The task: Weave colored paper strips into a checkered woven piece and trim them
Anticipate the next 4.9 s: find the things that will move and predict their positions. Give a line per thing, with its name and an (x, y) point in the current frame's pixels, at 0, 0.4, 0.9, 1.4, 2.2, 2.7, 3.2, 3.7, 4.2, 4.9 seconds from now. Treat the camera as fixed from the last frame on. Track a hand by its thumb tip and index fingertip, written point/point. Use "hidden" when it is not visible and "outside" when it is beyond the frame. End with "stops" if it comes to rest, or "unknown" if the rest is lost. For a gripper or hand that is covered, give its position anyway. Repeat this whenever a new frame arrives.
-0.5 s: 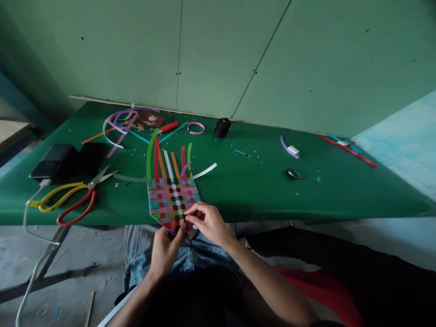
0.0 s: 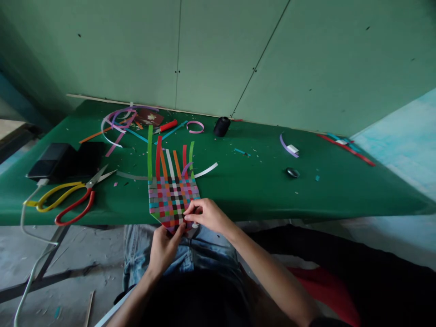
multicolored checkered woven piece: (174, 199) (174, 196) (171, 193) (174, 190) (175, 184) stops
left hand: (185, 223)/(187, 225) (182, 219)/(184, 219) (181, 212)/(182, 213) (179, 213)/(181, 212) (178, 218)/(174, 218) (184, 212)/(183, 195) (184, 211)/(183, 194) (182, 212)/(183, 195) stops
right hand: (183, 218)/(185, 217) (185, 221)/(178, 216) (186, 211)/(176, 208) (188, 202)/(177, 197) (184, 197)/(178, 191) (183, 173)/(175, 164) (179, 168)/(173, 168) (177, 169)/(175, 168) (178, 173)/(175, 168) (177, 179)/(175, 168)

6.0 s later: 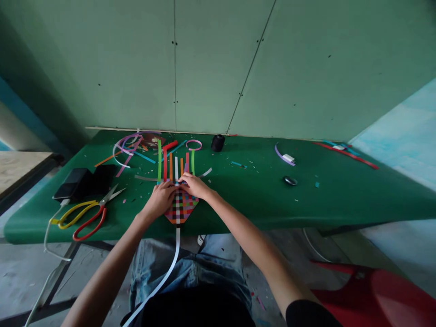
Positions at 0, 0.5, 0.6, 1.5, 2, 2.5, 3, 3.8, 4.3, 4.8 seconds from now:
left hand: (174, 192)/(180, 188) (180, 185)/(180, 185) (181, 187)/(179, 186) (182, 191)/(180, 189) (181, 193)/(179, 190) (182, 201)/(180, 190) (182, 207)/(180, 190) (174, 183)/(184, 177) (175, 187)/(183, 180) (174, 192)/(183, 187)

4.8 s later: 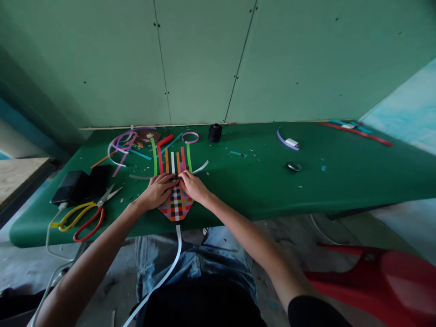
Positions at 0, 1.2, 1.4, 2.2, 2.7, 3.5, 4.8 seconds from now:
left hand: (171, 187)/(180, 181) (179, 186)/(178, 188) (179, 188)/(178, 188) (181, 192)/(178, 188) (182, 202)/(180, 187) (182, 189)/(182, 177) (185, 189)/(187, 179)
right hand: (180, 181)/(178, 179) (180, 181)/(178, 182) (180, 181)/(178, 182) (181, 181)/(178, 182) (181, 182)/(178, 182) (193, 174)/(191, 174) (189, 188)/(185, 187)

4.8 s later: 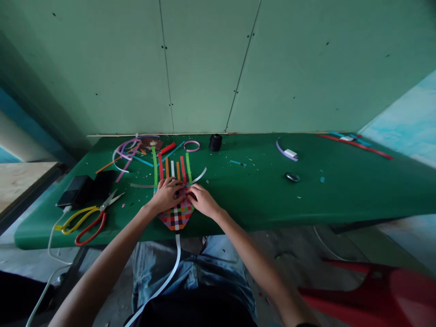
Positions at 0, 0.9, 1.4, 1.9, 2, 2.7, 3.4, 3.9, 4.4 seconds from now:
left hand: (185, 196)/(187, 187) (185, 198)/(188, 186) (176, 193)/(184, 189) (183, 195)/(187, 188) (183, 196)/(187, 187) (188, 207)/(188, 188) (183, 200)/(187, 187) (181, 202)/(187, 189) (175, 195)/(186, 185)
right hand: (189, 195)/(185, 194) (189, 195)/(185, 194) (190, 197)/(184, 191) (188, 198)/(183, 198) (188, 199)/(183, 199) (190, 193)/(183, 189) (187, 199)/(181, 199) (185, 203)/(180, 198) (187, 206)/(179, 198)

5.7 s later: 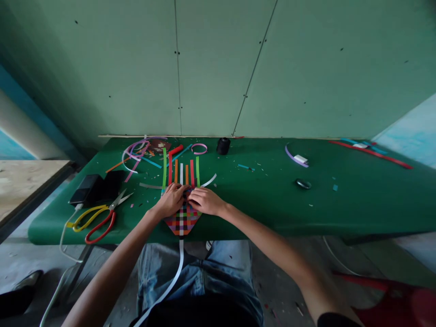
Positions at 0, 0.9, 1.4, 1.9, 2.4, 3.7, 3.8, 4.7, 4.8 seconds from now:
scissors with red and yellow handles: (102, 214) (100, 215) (117, 216) (175, 212) (183, 205) stops
left hand: (182, 197)/(191, 186) (115, 211)/(114, 202) (119, 223)/(113, 208) (173, 216)/(175, 214) (181, 208)/(183, 208) (186, 208)/(186, 201) stops
right hand: (190, 201)/(187, 202) (189, 193)/(188, 198) (190, 193)/(188, 199) (194, 193)/(190, 199) (196, 193)/(192, 197) stops

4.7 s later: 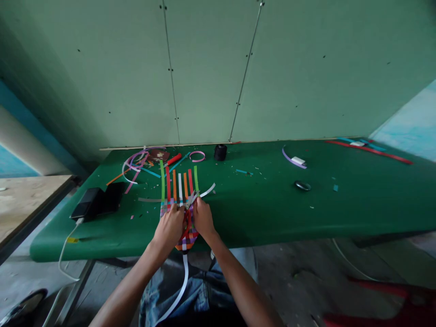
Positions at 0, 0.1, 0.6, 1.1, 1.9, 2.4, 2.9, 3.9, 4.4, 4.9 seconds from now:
scissors with red and yellow handles: (183, 213) (183, 213) (182, 212) (183, 212) (168, 214) (170, 216) (172, 215) (170, 215) stops
left hand: (182, 216)/(185, 213) (181, 217)/(184, 212) (182, 216)/(184, 212) (183, 215)/(186, 212) (166, 220)/(172, 208) (165, 222)/(173, 210) (166, 219)/(176, 210) (169, 217)/(175, 214) stops
right hand: (197, 203)/(192, 206) (197, 203)/(192, 206) (196, 205)/(191, 206) (195, 205)/(191, 207) (192, 201)/(189, 206) (189, 205)/(185, 207) (191, 205)/(190, 200) (192, 207)/(196, 185) stops

